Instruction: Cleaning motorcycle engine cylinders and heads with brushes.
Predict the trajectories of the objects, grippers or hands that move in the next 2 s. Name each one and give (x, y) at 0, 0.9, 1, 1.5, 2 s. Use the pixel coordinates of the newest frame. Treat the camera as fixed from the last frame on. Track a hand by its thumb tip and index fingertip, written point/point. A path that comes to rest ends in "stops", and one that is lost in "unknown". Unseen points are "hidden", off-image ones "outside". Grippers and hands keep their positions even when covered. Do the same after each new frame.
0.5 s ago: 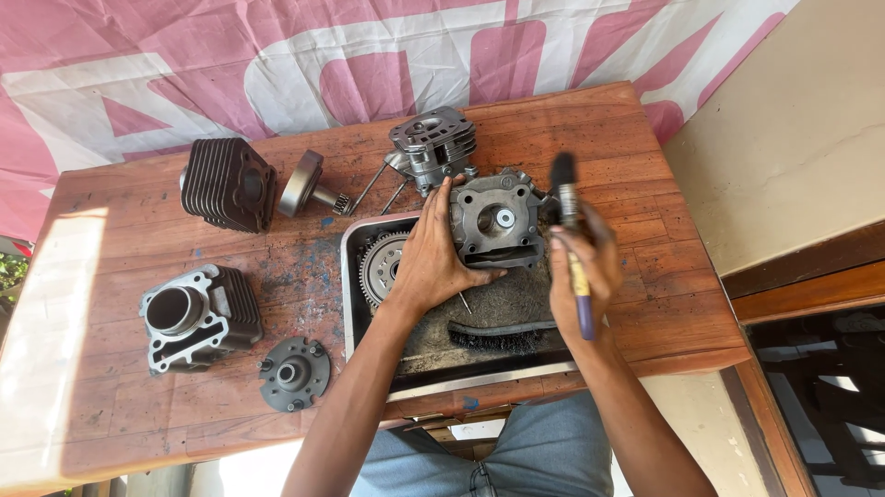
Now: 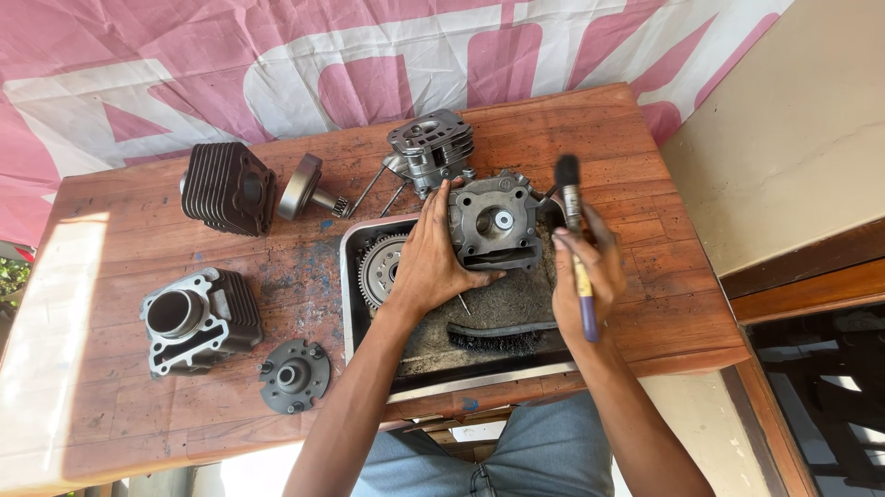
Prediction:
paintbrush with purple and yellow handle: (578, 248) (522, 277) (531, 269) (514, 281) (514, 278)
right hand: (559, 239)/(559, 233) (497, 272)/(500, 259) (512, 266)/(516, 253) (489, 282)/(492, 263) (494, 277)/(492, 266)

